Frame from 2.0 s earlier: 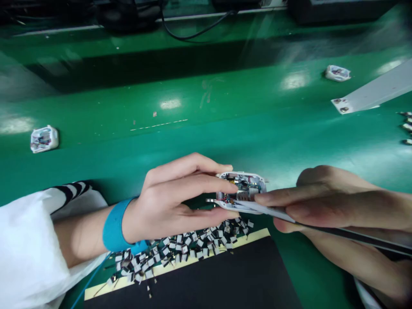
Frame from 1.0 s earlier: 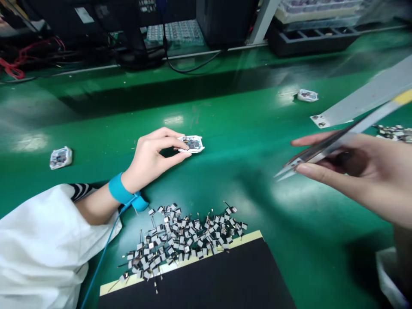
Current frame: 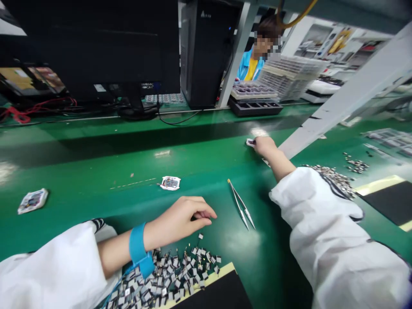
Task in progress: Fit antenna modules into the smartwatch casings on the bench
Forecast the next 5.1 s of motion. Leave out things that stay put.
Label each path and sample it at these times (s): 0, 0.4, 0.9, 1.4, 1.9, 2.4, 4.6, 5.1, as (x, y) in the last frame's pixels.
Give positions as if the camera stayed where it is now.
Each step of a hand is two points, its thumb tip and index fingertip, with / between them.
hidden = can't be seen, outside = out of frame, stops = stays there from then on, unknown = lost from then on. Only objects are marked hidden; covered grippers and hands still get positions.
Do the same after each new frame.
white smartwatch casing: (252, 142) (212, 194) (194, 203) (194, 206) (192, 211) (190, 211) (199, 210) (199, 210)
small antenna module with wire: hidden (191, 215) (184, 204) (181, 203) hidden hidden hidden hidden
left hand: (210, 220)/(217, 219) (187, 219)/(194, 213) (183, 207)/(189, 204) (173, 207)/(182, 201) (176, 211)/(184, 208) (185, 217)/(193, 215) unknown
right hand: (250, 144)/(253, 143) (219, 200)/(215, 189) (203, 211)/(198, 195) (204, 213)/(204, 207) (200, 215)/(198, 207) (198, 216)/(198, 218) (203, 218)/(201, 205) (203, 218)/(202, 207)

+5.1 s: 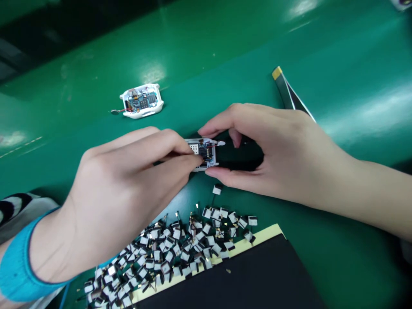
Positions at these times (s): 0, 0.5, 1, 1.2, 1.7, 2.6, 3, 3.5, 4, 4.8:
white smartwatch casing: (201, 154) (201, 155) (200, 156) (199, 157) (195, 158) (185, 150) (186, 154) (188, 164) (193, 161) (194, 158)
black plastic pry stick: hidden (267, 120) (236, 160) (232, 163) (223, 159) hidden hidden hidden hidden hidden
right hand: (213, 165)/(208, 143) (247, 135)/(230, 130) (218, 164)/(225, 165) (212, 161)/(222, 171) (211, 163)/(225, 176) (198, 147)/(194, 147) (196, 137)/(200, 144) (193, 149)/(190, 156) (199, 149)/(194, 149) (196, 150)/(198, 149)

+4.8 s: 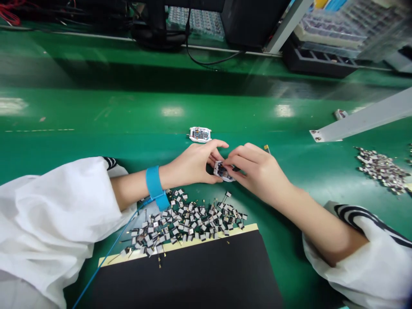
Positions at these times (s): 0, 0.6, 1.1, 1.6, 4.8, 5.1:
white smartwatch casing: (224, 171) (225, 170) (247, 172) (253, 170) (255, 175) (174, 106)
metal tweezers with yellow end: (267, 149) (274, 172) (335, 147) (327, 179) (343, 188) (318, 163)
black plastic pry stick: hidden hidden (314, 169) (315, 188) (335, 199) hidden
left hand: (221, 181)/(231, 150) (222, 181)/(230, 149) (239, 192)/(248, 148) (243, 192)/(251, 157) (248, 192)/(248, 180) (177, 112)/(172, 112)
right hand: (227, 167)/(226, 167) (266, 176)/(283, 175) (288, 177)/(291, 159) (273, 197)/(294, 182) (292, 200)/(302, 191) (295, 175)/(290, 173)

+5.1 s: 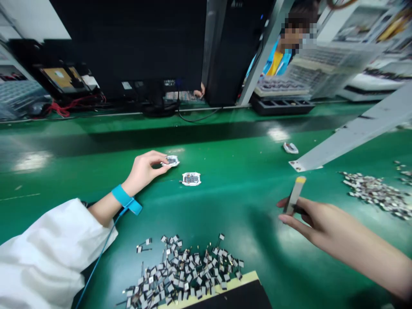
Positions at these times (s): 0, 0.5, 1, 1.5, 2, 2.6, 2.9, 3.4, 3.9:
white smartwatch casing: (191, 179) (191, 179) (182, 160) (176, 162) stops
white smartwatch casing: (170, 160) (139, 159) (131, 163) (131, 163) (131, 163) (131, 163) (131, 163) (131, 163) hidden
white smartwatch casing: (290, 148) (290, 148) (283, 147) (278, 153) (228, 206) (227, 209) (222, 208) (221, 211) (223, 211)
metal tweezers with yellow end: (294, 199) (312, 232) (302, 223) stops
left hand: (172, 165)/(169, 163) (156, 166)/(153, 152) (184, 166)/(189, 158) (218, 237)/(224, 242) (214, 217)/(222, 216) (210, 215)/(221, 215) (214, 213)/(221, 213) (215, 213)/(217, 217) (218, 213)/(217, 221)
right hand: (281, 212)/(279, 209) (311, 234)/(317, 236) (273, 144)/(274, 143) (269, 152)/(281, 152) (224, 202)/(230, 200) (236, 207)/(234, 209) (234, 219)/(227, 199) (221, 221)/(217, 197) (223, 220)/(217, 201)

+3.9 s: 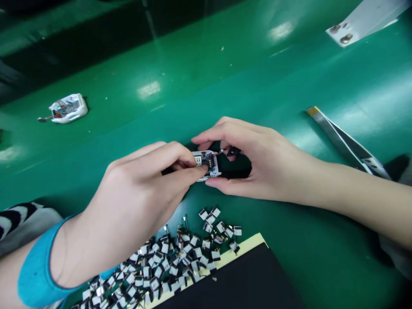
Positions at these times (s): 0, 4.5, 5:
right hand: (210, 178)/(193, 148) (218, 172)/(239, 168) (218, 172)/(234, 167)

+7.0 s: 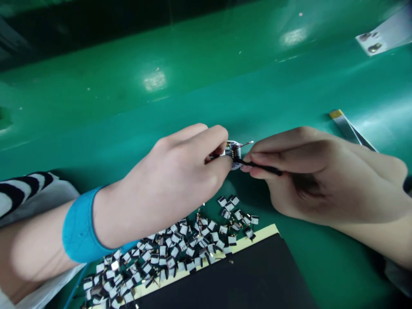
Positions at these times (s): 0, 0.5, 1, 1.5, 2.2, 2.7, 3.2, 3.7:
white smartwatch casing: (230, 154) (233, 156) (241, 153) (245, 154) (251, 148) (273, 145) (273, 146) (253, 143)
left hand: (230, 160)/(216, 173) (225, 165)/(224, 167) (233, 162)/(274, 97) (242, 171)/(270, 102) (256, 170)/(272, 101) unknown

